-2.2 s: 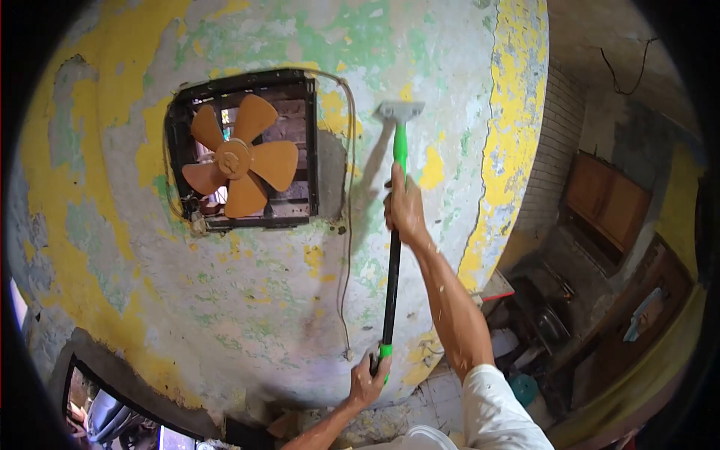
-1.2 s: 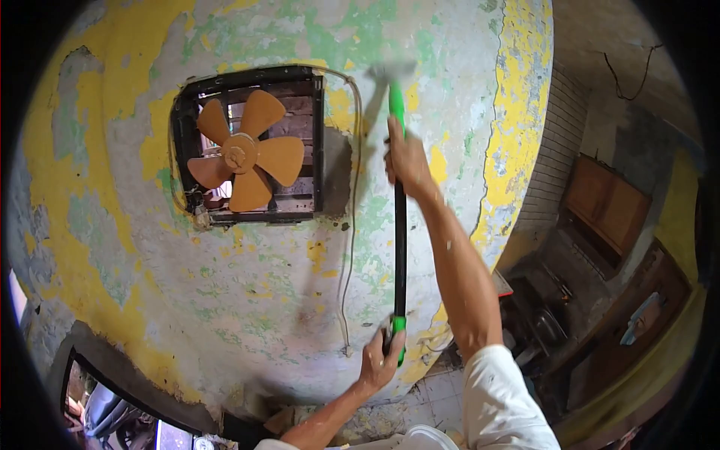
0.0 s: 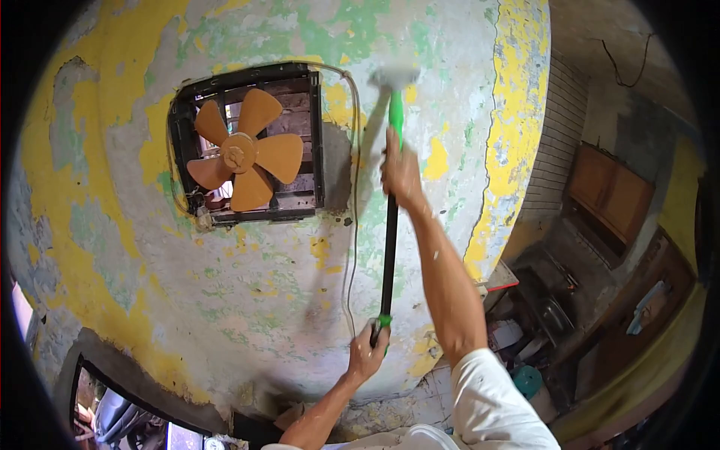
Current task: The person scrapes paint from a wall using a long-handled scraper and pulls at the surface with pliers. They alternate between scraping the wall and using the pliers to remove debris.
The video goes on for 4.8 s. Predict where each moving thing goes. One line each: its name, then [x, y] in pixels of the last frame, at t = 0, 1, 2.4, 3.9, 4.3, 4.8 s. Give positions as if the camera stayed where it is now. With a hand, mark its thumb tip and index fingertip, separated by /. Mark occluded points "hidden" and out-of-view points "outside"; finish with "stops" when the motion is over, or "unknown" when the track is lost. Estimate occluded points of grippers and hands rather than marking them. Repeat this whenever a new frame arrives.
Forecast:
long-handled green and black scraper: [393, 202] [460, 115] [404, 257] [430, 243] [432, 257] [437, 246]
metal pliers: [375, 332] [437, 221] hidden hidden hidden hidden
left hand: [386, 330]/[383, 331] [457, 216]/[448, 230] [370, 367]/[362, 367] [396, 371]/[396, 365] [405, 378]/[399, 377] [417, 367]/[406, 364]
right hand: [392, 129]/[384, 155] [449, 10]/[447, 35] [415, 217]/[403, 239] [444, 204]/[427, 227] [447, 216]/[435, 240] [452, 205]/[439, 230]

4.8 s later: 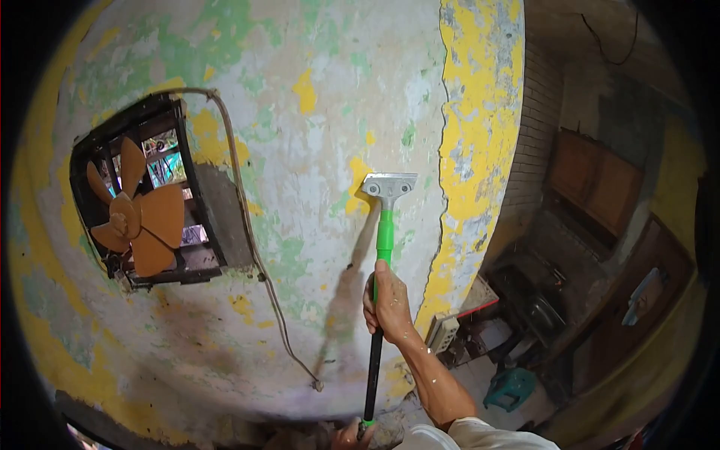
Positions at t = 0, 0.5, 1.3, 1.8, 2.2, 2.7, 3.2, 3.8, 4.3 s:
long-handled green and black scraper: [379, 298] [395, 242] [340, 346] [379, 320] [389, 273] [410, 224] [406, 236] [413, 145] [428, 120]
metal pliers: hidden [369, 393] hidden hidden hidden [391, 378] [382, 383] [378, 313] [392, 285]
left hand: [371, 426]/[360, 423] [383, 387]/[371, 389] [313, 434]/[304, 430] [358, 427]/[355, 423] [373, 402]/[366, 397] [407, 374]/[394, 369] [398, 380]/[385, 384] [411, 310]/[394, 323] [431, 287]/[410, 307]
right hand: [385, 257]/[370, 291] [403, 168]/[385, 209] [360, 311]/[343, 329] [388, 284]/[375, 307] [399, 234]/[386, 260] [419, 146]/[405, 190] [410, 161]/[399, 202] [410, 6]/[394, 46] outside/[405, 4]

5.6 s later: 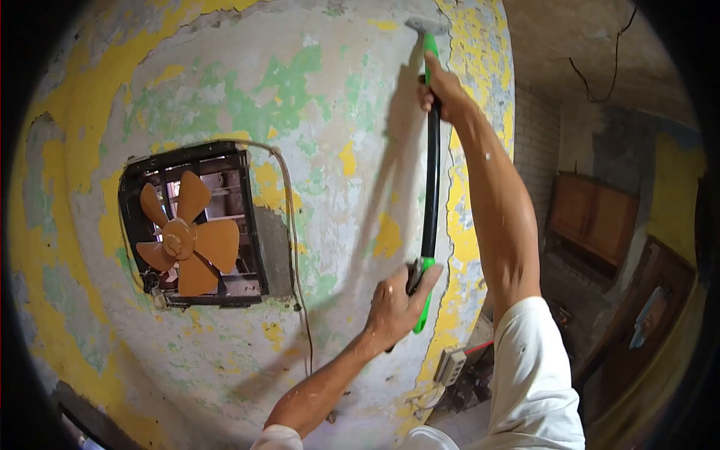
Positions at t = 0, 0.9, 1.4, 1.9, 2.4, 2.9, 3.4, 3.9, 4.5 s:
long-handled green and black scraper: [433, 169] outside [369, 361] [378, 360] [386, 323] [389, 343] [376, 338] [367, 311] [363, 310]
left hand: [434, 276]/[418, 291] outside outside outside [366, 444]/[356, 445] outside [367, 448]/outside [368, 435]/[363, 430] [371, 431]/[359, 431]
right hand: [426, 55]/[419, 84] [381, 439]/outside [375, 325]/[364, 345] [377, 323]/[370, 344] [388, 285]/[377, 307] [388, 310]/[382, 329] [378, 308]/[369, 329] [363, 266]/[359, 293] [355, 258]/[353, 286]

